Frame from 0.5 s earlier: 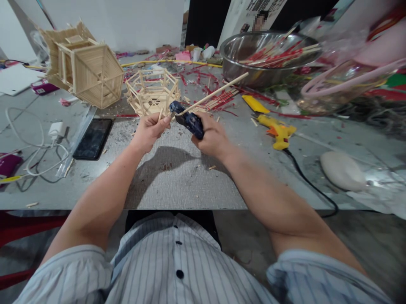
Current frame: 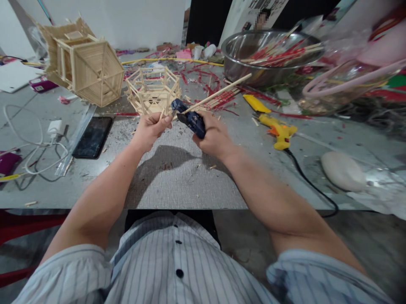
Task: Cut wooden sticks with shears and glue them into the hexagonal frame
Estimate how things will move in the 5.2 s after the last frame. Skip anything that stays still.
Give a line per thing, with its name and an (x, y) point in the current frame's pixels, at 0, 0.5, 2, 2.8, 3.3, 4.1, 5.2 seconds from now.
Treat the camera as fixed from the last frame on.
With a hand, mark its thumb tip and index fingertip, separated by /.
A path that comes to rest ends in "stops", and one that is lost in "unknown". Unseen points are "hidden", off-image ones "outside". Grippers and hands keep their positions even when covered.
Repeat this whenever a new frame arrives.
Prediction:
dark blue shears: (192, 120) (191, 119) (189, 119) (192, 140) (190, 140) (193, 141) (192, 133)
long wooden stick: (213, 95) (211, 95) (206, 91) (169, 129) (169, 129) (171, 127) (176, 122)
left hand: (174, 114)/(167, 129) (175, 115)/(166, 129) (173, 113)/(166, 128) (168, 129)/(164, 134) (167, 132)/(164, 135) (169, 130)/(166, 131) (172, 126)/(165, 133)
right hand: (195, 136)/(190, 114) (194, 136)/(192, 114) (193, 135)/(192, 126) (186, 146)/(190, 146) (185, 147)/(188, 147) (187, 148)/(189, 147) (190, 126)/(195, 127)

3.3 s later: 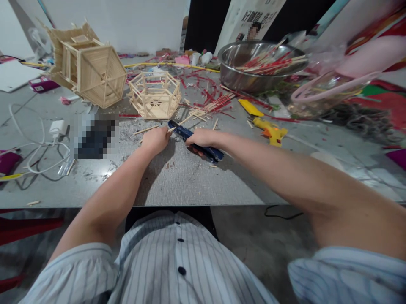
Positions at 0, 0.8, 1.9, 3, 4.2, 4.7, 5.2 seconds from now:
dark blue shears: (192, 140) (196, 141) (195, 133) (208, 125) stops
long wooden stick: (171, 130) (172, 128) (178, 123) (186, 130) (184, 131) (183, 143) (182, 140)
left hand: (169, 133)/(166, 136) (171, 131)/(167, 132) (174, 127)/(168, 134) (182, 132)/(173, 139) (184, 133)/(179, 142) (188, 140)/(186, 143) (189, 138)/(186, 140)
right hand: (187, 147)/(190, 147) (189, 148)/(190, 147) (191, 127)/(196, 128) (190, 129)/(193, 133) (191, 131)/(194, 138) (191, 123)/(191, 131) (188, 130)/(191, 131)

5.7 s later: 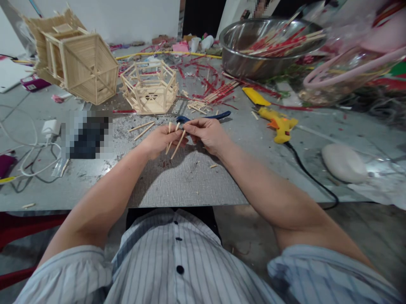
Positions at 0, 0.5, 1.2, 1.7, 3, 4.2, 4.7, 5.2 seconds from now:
dark blue shears: (198, 121) (198, 121) (198, 121) (198, 121) (198, 121) (196, 128) (212, 91) (227, 93)
long wooden stick: (173, 139) (175, 145) (178, 140) (180, 138) (180, 135) (165, 125) (160, 121) (165, 127)
left hand: (182, 131)/(184, 137) (190, 141)/(190, 147) (193, 144)/(191, 150) (196, 149)/(192, 155) (188, 139)/(186, 141) (169, 125)/(167, 129) (166, 120)/(161, 120) (171, 131)/(167, 130)
right hand: (180, 126)/(183, 129) (179, 129)/(178, 130) (178, 135)/(178, 136) (175, 139)/(176, 140) (180, 128)/(180, 130) (198, 136)/(203, 127) (207, 105)/(208, 101) (217, 106)/(209, 97)

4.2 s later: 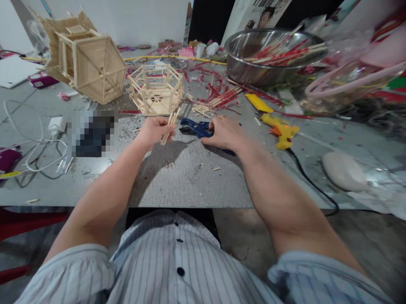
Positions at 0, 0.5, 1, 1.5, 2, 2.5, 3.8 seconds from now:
dark blue shears: (202, 130) (220, 95) (234, 97) (219, 112) (198, 122) (192, 126) (193, 121)
long wooden stick: (171, 126) (166, 122) (171, 128) (173, 126) (167, 118) (173, 117) (176, 117)
short wooden stick: hidden hidden (218, 129) (227, 128) (237, 128) stops
left hand: (174, 126)/(172, 130) (172, 121)/(168, 121) (176, 132)/(173, 131) (175, 130)/(173, 134) (165, 122)/(165, 126) (168, 122)/(170, 121) (172, 122)/(169, 125)
right hand: (202, 139)/(207, 130) (214, 109)/(215, 105) (223, 109)/(215, 101) (201, 128)/(205, 100) (195, 134)/(197, 110) (190, 140)/(189, 117) (200, 136)/(194, 125)

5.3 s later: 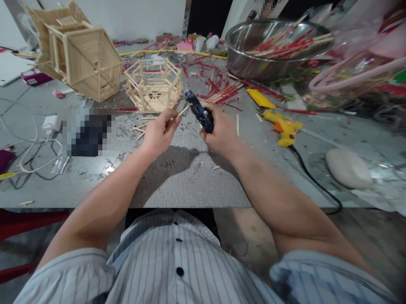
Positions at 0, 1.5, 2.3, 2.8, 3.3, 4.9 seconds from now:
dark blue shears: (200, 113) (202, 112) (202, 112) (201, 113) (201, 114) (189, 130)
pair of short wooden sticks: hidden (162, 121) (163, 120) (164, 119) (163, 122) (174, 138)
left hand: (179, 118)/(179, 120) (159, 126)/(159, 127) unknown
right hand: (203, 132)/(197, 108) (204, 127)/(202, 107) (203, 126)/(201, 106) (202, 127)/(200, 107) (203, 128)/(199, 107) (200, 136)/(188, 123)

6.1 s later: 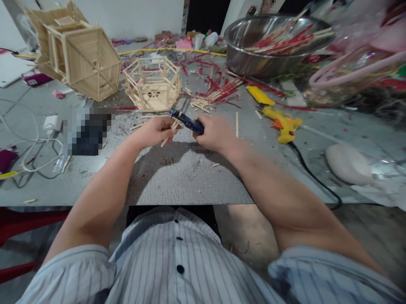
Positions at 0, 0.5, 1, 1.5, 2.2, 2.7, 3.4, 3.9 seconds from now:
dark blue shears: (188, 122) (204, 108) (199, 112) (199, 111) (198, 113) (198, 112) (197, 113) (194, 116)
pair of short wooden sticks: (170, 133) (180, 115) (180, 113) (180, 112) (179, 112) (182, 110) (181, 112) (178, 113)
left hand: (177, 133)/(176, 135) (162, 134)/(170, 124) (179, 119)/(182, 121) (180, 116)/(181, 119) (179, 116)/(179, 113) (183, 112)/(181, 118) (182, 112)/(180, 123) (178, 115)/(177, 122)
right hand: (196, 134)/(192, 128) (204, 124)/(203, 121) (201, 126)/(198, 120) (200, 127)/(197, 120) (200, 128)/(196, 117) (200, 128)/(195, 120) (200, 128)/(197, 123) (197, 130)/(193, 122)

